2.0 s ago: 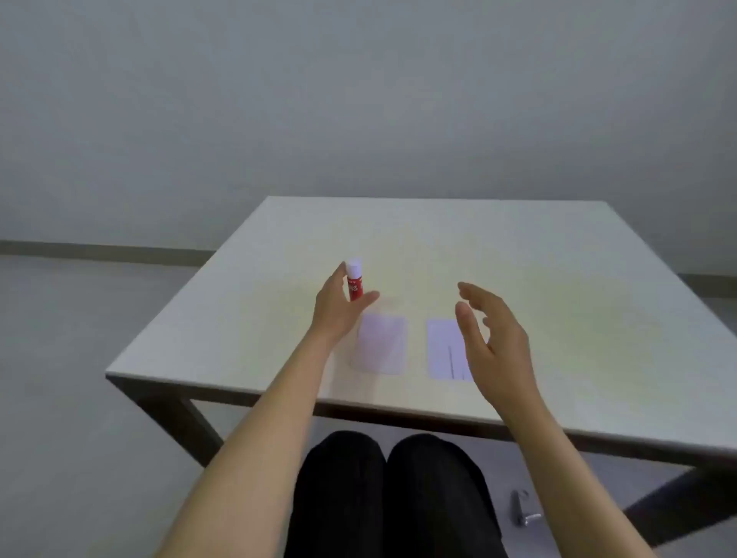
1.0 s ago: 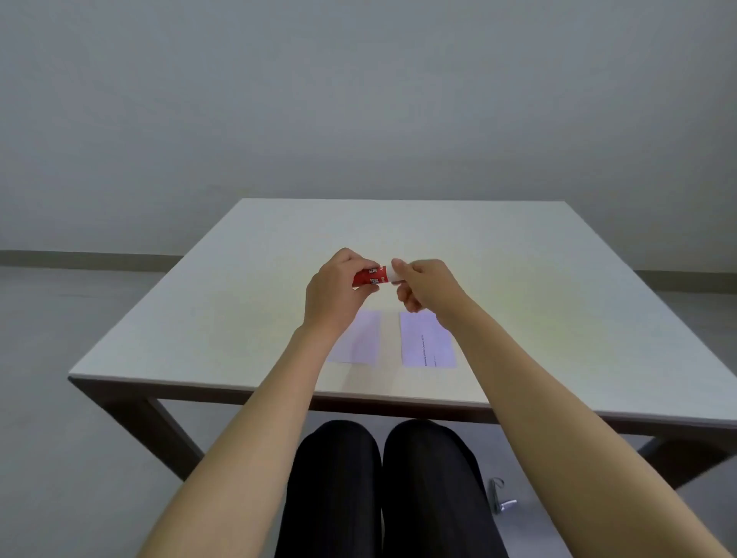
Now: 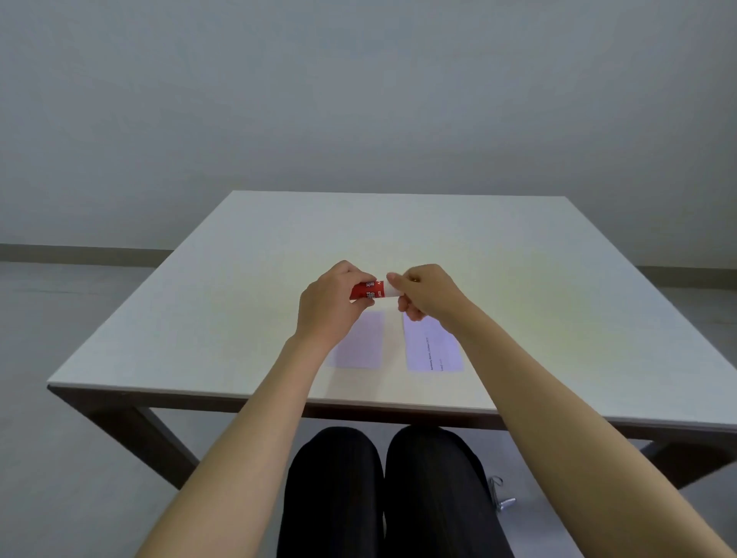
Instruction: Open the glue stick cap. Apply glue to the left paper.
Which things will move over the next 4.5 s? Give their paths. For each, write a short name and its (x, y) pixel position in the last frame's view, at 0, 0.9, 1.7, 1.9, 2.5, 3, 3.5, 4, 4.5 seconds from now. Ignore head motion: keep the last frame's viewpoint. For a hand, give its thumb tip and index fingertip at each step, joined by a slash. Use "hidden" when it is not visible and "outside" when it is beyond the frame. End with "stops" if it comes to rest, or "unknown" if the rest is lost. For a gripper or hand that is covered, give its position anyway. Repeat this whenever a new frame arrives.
red glue stick: (367, 290) (341, 288) (363, 280) (356, 275) (355, 280) (360, 277) (361, 279) (417, 283) (373, 302)
white glue stick cap: (391, 289) (463, 279) stops
left hand: (371, 296)/(373, 278) (346, 292)/(342, 285) (364, 271)/(370, 269) (358, 266)/(362, 263) (359, 273)/(364, 273) (361, 273)/(365, 270) (362, 274)/(366, 269) (338, 322)/(335, 297) (341, 360)/(344, 304)
right hand: (390, 274)/(394, 295) (469, 278)/(465, 275) (395, 267)/(379, 309) (386, 270)/(377, 279) (379, 280)/(368, 309) (387, 282)/(379, 310) (389, 271)/(373, 309) (422, 277)/(421, 282) (362, 304)/(361, 300)

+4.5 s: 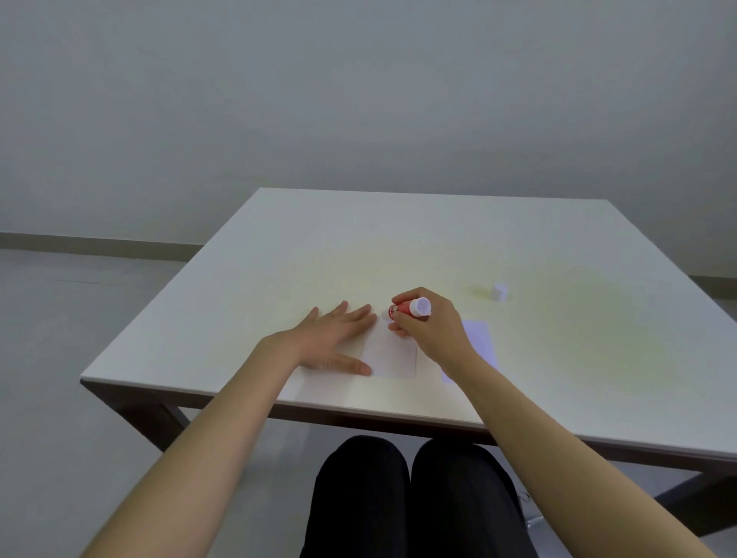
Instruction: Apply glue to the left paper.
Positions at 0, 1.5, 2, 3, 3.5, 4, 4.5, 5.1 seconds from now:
red glue stick: (408, 309) (400, 354) (429, 353) (425, 319) (399, 325) (404, 317) (414, 332) (448, 315)
right hand: (396, 312)/(394, 308) (386, 358)/(379, 355) (414, 360)/(409, 358) (411, 321)/(408, 319) (388, 325)/(382, 321) (389, 320)/(388, 320) (400, 335)/(399, 332) (435, 316)/(431, 309)

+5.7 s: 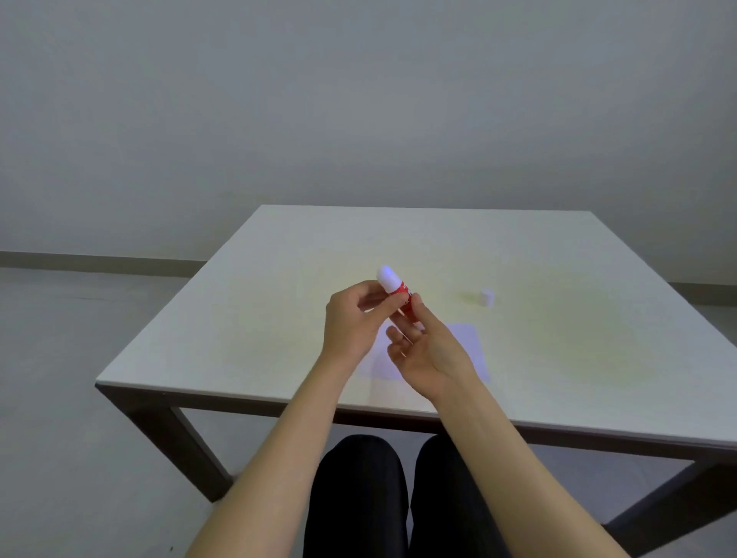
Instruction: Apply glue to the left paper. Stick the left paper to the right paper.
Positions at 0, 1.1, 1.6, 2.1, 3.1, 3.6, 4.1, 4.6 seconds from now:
red glue stick: (398, 293) (347, 283) stops
blank white paper: (381, 357) (380, 338) (437, 292) (454, 305) (462, 342) (463, 344) (463, 347) (460, 350)
left hand: (404, 295)/(405, 292) (338, 266)/(331, 261) (418, 310)/(414, 315) (427, 310)/(412, 306) (438, 337)/(425, 327) (439, 339)/(427, 329) (439, 343)/(430, 333) (435, 346)/(425, 319)
right hand: (408, 295)/(393, 297) (375, 336)/(378, 337) (466, 288)/(450, 296) (487, 318)/(481, 329) (485, 365)/(497, 372) (487, 368)/(496, 373) (489, 370)/(494, 377) (488, 371)/(498, 366)

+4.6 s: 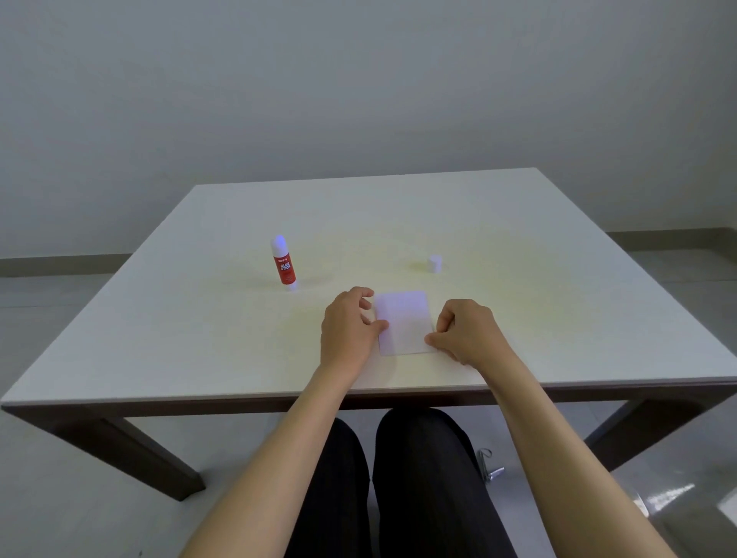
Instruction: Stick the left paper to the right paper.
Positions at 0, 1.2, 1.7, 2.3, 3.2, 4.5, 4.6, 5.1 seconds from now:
blank white paper: (404, 322) (361, 320) (343, 324) stops
left hand: (382, 320)/(371, 293) (361, 341)/(357, 299) (356, 347)/(348, 291) stops
right hand: (435, 339)/(443, 334) (347, 342)/(359, 304) (327, 379)/(358, 317) (354, 331)/(372, 290) (327, 371)/(344, 313) (346, 379)/(357, 320) (328, 375)/(339, 320) (334, 338)/(347, 293)

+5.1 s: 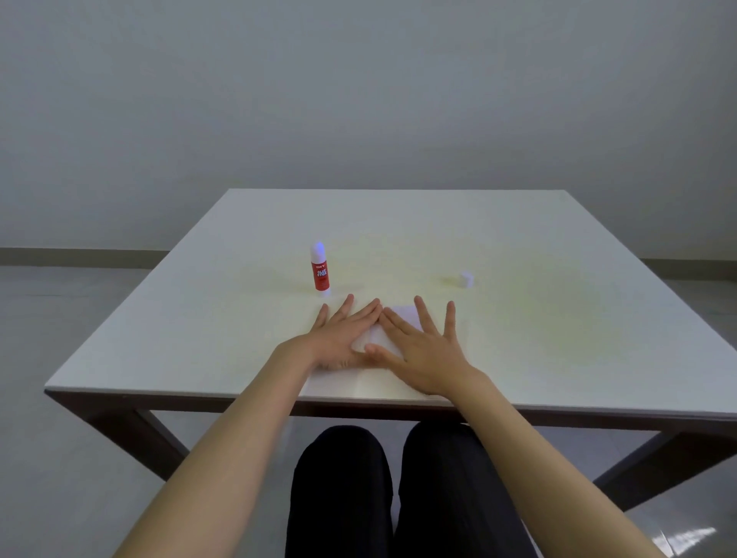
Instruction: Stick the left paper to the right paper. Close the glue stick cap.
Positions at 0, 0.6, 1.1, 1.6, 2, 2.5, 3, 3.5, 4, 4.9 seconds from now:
red glue stick: (320, 270) (320, 270) (319, 268) (377, 285) (386, 279) (387, 283) (385, 284) (373, 283) (339, 287) (366, 294)
white glue stick cap: (466, 278) (466, 278) (466, 278) (466, 278) (466, 278) (466, 278) (466, 278) (466, 278) (443, 279) (387, 280)
left hand: (386, 358)/(381, 301) (329, 285)/(310, 272) (324, 262)/(327, 277) (378, 275)/(382, 265) (393, 266)/(392, 264) (395, 272)/(392, 268) (391, 272)/(386, 266) (380, 271)/(377, 266) (349, 294)/(353, 263) (376, 304)/(378, 288)
right hand: (369, 347)/(380, 303) (403, 322)/(416, 290) (410, 312)/(426, 284) (401, 284)/(383, 325) (393, 295)/(406, 302) (392, 306)/(400, 310) (389, 313)/(404, 310) (380, 309)/(394, 307) (458, 293)/(465, 263) (392, 281)/(386, 269)

